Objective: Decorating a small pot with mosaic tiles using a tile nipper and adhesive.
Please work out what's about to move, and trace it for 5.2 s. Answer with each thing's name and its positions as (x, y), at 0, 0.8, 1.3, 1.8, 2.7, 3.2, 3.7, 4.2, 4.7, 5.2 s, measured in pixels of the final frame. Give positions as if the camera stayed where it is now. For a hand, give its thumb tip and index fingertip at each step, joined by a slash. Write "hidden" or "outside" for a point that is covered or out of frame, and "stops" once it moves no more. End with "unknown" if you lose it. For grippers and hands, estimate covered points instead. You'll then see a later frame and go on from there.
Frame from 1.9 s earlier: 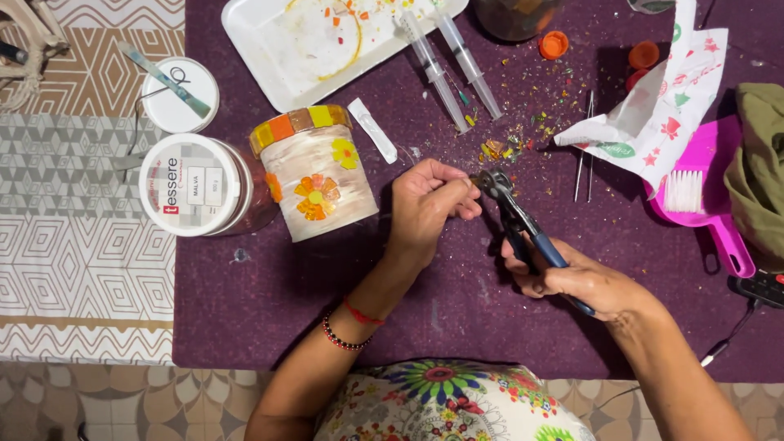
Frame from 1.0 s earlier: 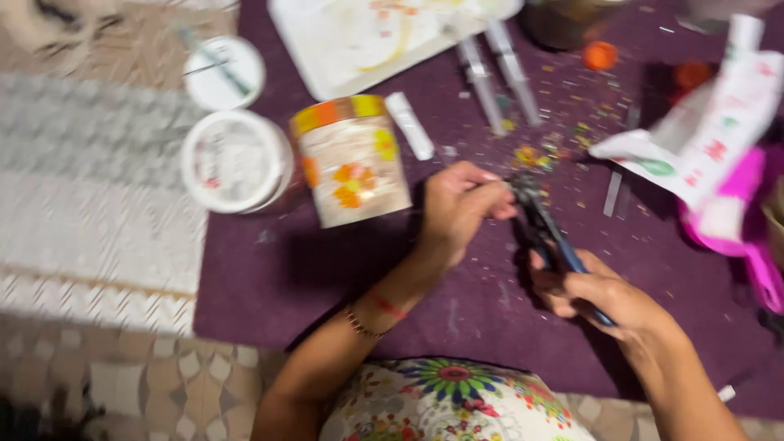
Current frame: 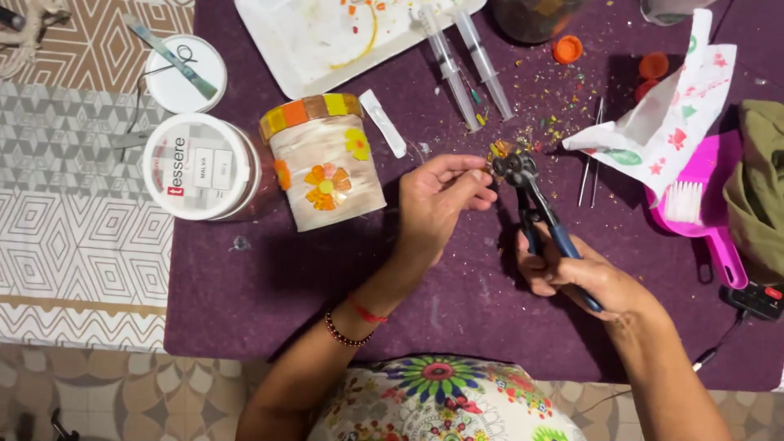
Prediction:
blue-handled tile nipper: (534, 205) (525, 216) (521, 214) (527, 210) (549, 203) (531, 218) (526, 219) (529, 218) (525, 219) (521, 218)
small orange mosaic tile piece: (485, 170) (488, 178) (485, 180) (488, 176) (493, 174) (493, 181) (488, 186) stops
left hand: (481, 173)/(484, 165) (488, 182)/(489, 173) (486, 183)/(484, 176) (489, 183)/(482, 170) (489, 177)/(485, 173) (491, 186)/(489, 181) (484, 193)/(486, 187) (488, 187)/(489, 183) (485, 186)/(486, 181) (482, 189)/(484, 183)
right hand: (550, 281)/(521, 252) (546, 284)/(514, 247) (535, 287)/(517, 268) (539, 282)/(524, 263) (561, 276)/(530, 245) (562, 289)/(519, 258) (549, 290)/(518, 266) (540, 286)/(527, 275) (531, 284)/(519, 275) (535, 286)/(516, 268)

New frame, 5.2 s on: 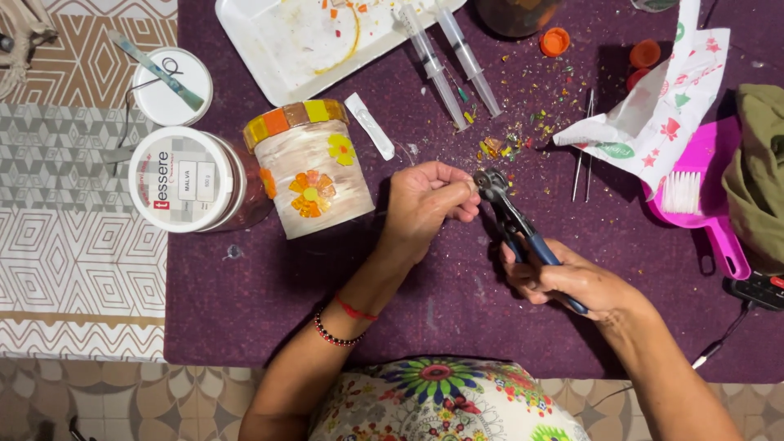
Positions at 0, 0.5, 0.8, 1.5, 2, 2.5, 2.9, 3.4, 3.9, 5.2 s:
blue-handled tile nipper: (511, 217) (514, 213) (510, 212) (510, 212) (508, 212) (521, 198) (518, 212) (510, 216) stops
right hand: (527, 285)/(508, 268) (528, 285)/(502, 263) (524, 287)/(498, 262) (518, 285)/(506, 260) (516, 284)/(499, 263) (526, 274)/(515, 253) (530, 289)/(529, 268) (523, 289)/(511, 270) stops

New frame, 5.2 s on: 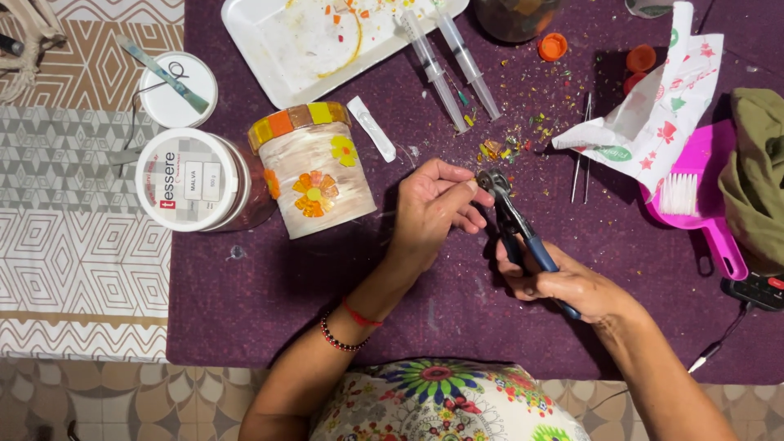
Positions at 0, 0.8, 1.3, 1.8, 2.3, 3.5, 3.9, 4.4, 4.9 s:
blue-handled tile nipper: (511, 217) (506, 217) (507, 216) (507, 216) (506, 218) (529, 228) (542, 215) (521, 228) (516, 228)
left hand: (473, 184)/(471, 177) (473, 183)/(471, 178) (473, 182)/(472, 176) (472, 184)/(471, 177) (472, 185)/(471, 178) (485, 194)/(483, 191) (484, 188)/(486, 180) (477, 194)/(474, 189) (474, 199)/(476, 191)
right hand: (524, 294)/(509, 268) (515, 283)/(499, 259) (518, 289)/(502, 264) (509, 286)/(495, 265) (503, 277)/(496, 273) (559, 301)/(518, 268) (565, 286)/(527, 256) (550, 299)/(513, 266) (542, 302)/(511, 275)

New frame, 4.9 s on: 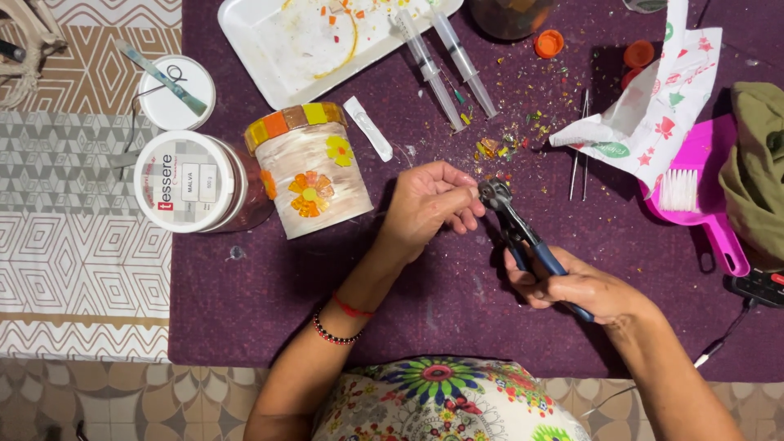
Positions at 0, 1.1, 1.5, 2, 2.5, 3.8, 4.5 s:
blue-handled tile nipper: (514, 225) (537, 224) (523, 214) stops
small orange mosaic tile piece: (475, 191) (480, 181) (430, 206) (358, 242) (271, 284) (255, 185) (263, 192)
left hand: (471, 197)/(473, 189) (478, 190)/(482, 179) (457, 266)/(471, 259) (365, 286)/(359, 281) (280, 286)/(261, 270) (252, 198)/(247, 188) (259, 211)/(227, 179)
right hand: (540, 299)/(509, 273) (541, 272)/(573, 213) (526, 232)/(547, 183) (456, 67)/(472, 55) (456, 87)/(456, 49) (319, 238)/(347, 176) (320, 239)/(348, 177)

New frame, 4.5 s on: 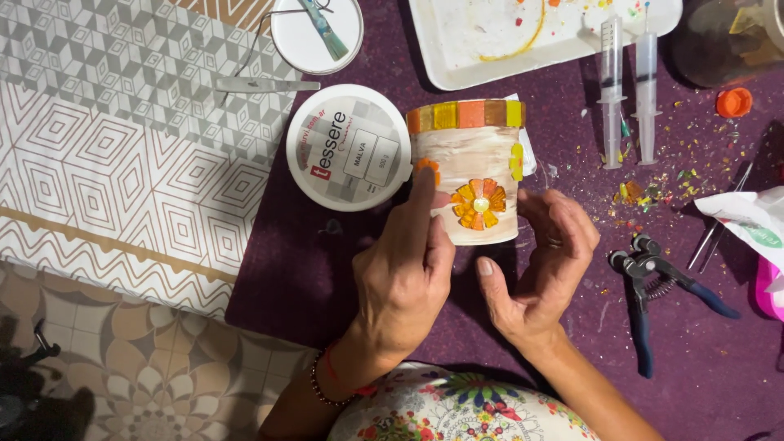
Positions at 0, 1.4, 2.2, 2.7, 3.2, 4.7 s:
left hand: (436, 214)/(427, 173) (450, 238)/(456, 229) (459, 264)/(468, 238) (496, 233)/(499, 172) (484, 229)/(498, 168) (469, 231)/(450, 166)
right hand: (489, 263)/(559, 210) (512, 260)/(528, 214) (512, 267)/(560, 196) (505, 252)/(509, 189) (507, 271)/(506, 229) (502, 245)/(478, 196)

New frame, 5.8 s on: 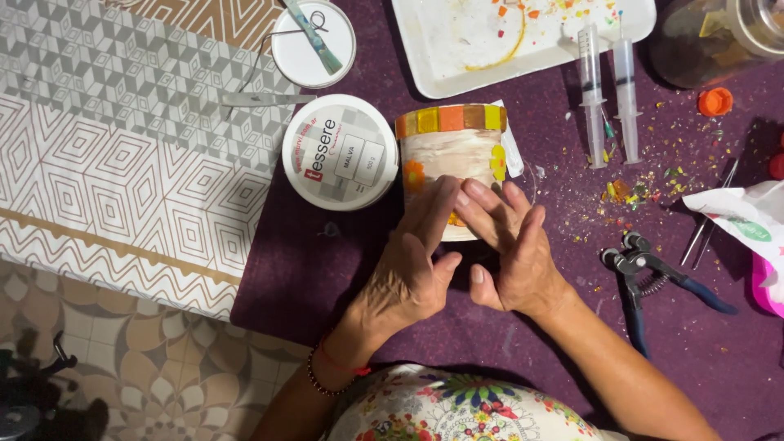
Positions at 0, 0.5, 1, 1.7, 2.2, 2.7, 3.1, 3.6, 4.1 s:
left hand: (459, 251)/(454, 189) (455, 248)/(459, 218) (453, 255)/(459, 233) (445, 247)/(436, 277) (445, 257)/(466, 268) (449, 259)/(450, 220) (450, 256)/(444, 224) (467, 238)/(398, 214) (468, 238)/(398, 224)
right hand: (472, 274)/(539, 211) (488, 278)/(569, 234) (486, 269)/(581, 200) (494, 274)/(574, 231) (493, 269)/(550, 240) (491, 256)/(554, 203) (483, 250)/(557, 189) (482, 246)/(557, 170) (491, 247)/(556, 184)

